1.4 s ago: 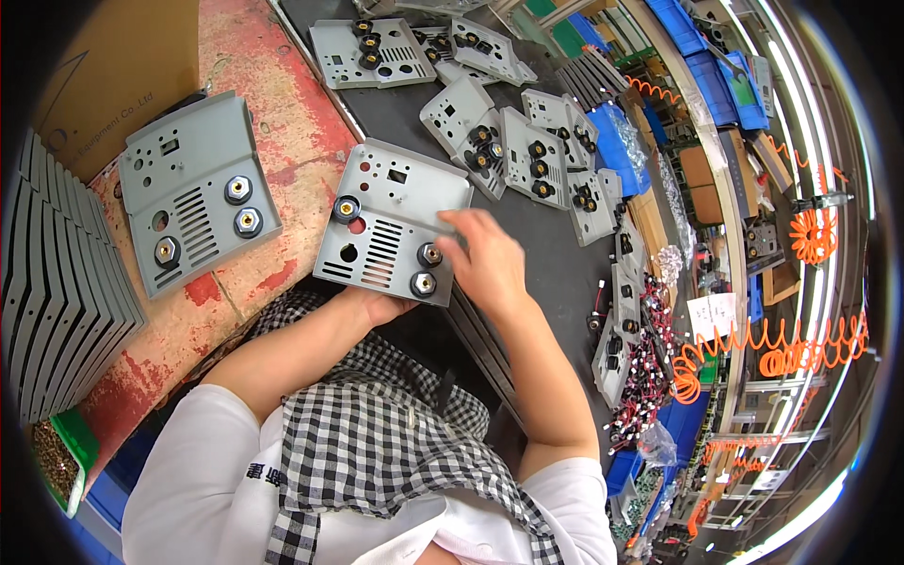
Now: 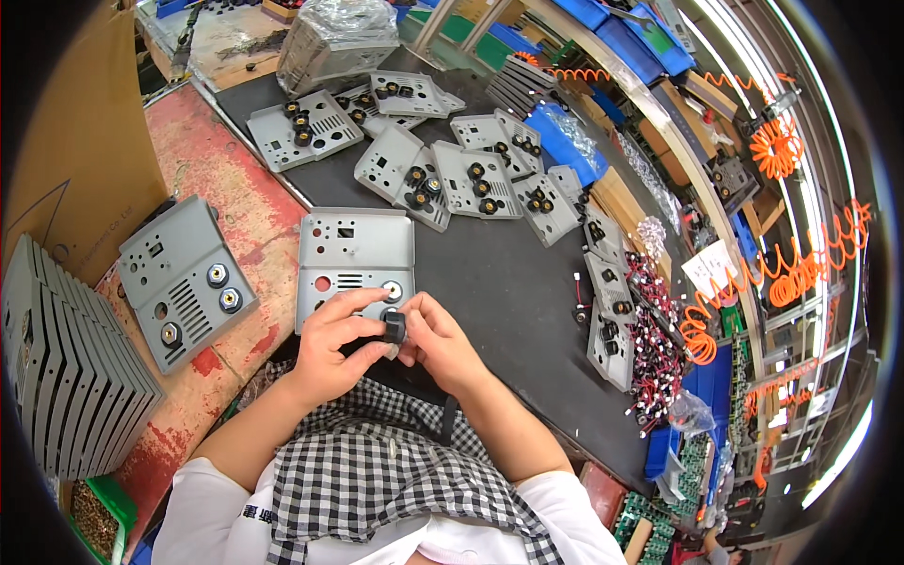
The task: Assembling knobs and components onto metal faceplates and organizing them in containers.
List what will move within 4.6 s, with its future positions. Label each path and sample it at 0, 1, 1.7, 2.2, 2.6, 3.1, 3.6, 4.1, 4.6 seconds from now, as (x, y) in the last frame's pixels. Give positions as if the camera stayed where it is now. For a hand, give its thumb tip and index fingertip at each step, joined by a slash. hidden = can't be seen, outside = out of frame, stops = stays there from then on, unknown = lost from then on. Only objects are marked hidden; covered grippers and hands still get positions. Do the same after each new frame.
gray metal faceplate: (356, 266) (356, 266) (347, 271) (352, 280) (349, 282) (361, 282) (372, 287) stops
black knob with brass center: (394, 328) (382, 324) (330, 348) (331, 324) hidden hidden hidden hidden (347, 338)
black retaining nut: (400, 328) (393, 324) (351, 308) (359, 319) hidden hidden hidden (351, 341) (345, 339)
left hand: (384, 347)/(382, 330) (358, 313)/(370, 316) (315, 344)/(326, 342) (313, 328)/(337, 317) (324, 356)/(336, 331) (330, 363)/(342, 335) (338, 366)/(351, 337) (342, 371)/(355, 343) (336, 365)/(350, 337)
right hand: (408, 310)/(402, 324) (398, 330)/(400, 289) (345, 324)/(346, 300) (359, 335)/(353, 309) (333, 342)/(338, 323) (346, 354)/(327, 342) (348, 349)/(342, 338) (357, 348)/(354, 337) (367, 331)/(365, 327)

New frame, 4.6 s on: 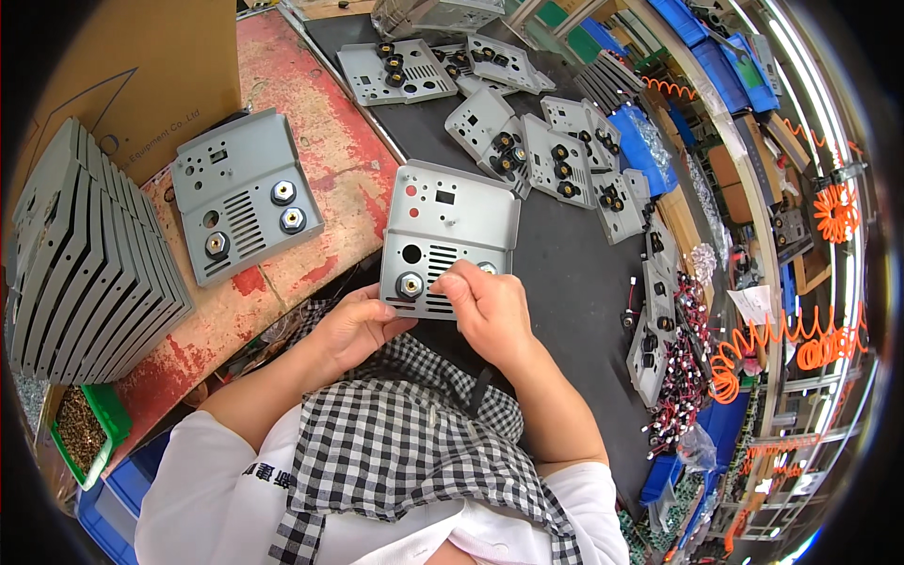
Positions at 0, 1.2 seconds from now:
gray metal faceplate: (449, 242) (238, 183)
black knob with brass center: (410, 285) (214, 241)
black retaining nut: (410, 285) (214, 241)
left hand: (392, 311)/(411, 286) (204, 268)/(185, 228)
right hand: (439, 280)/(435, 277) (317, 230)/(319, 216)

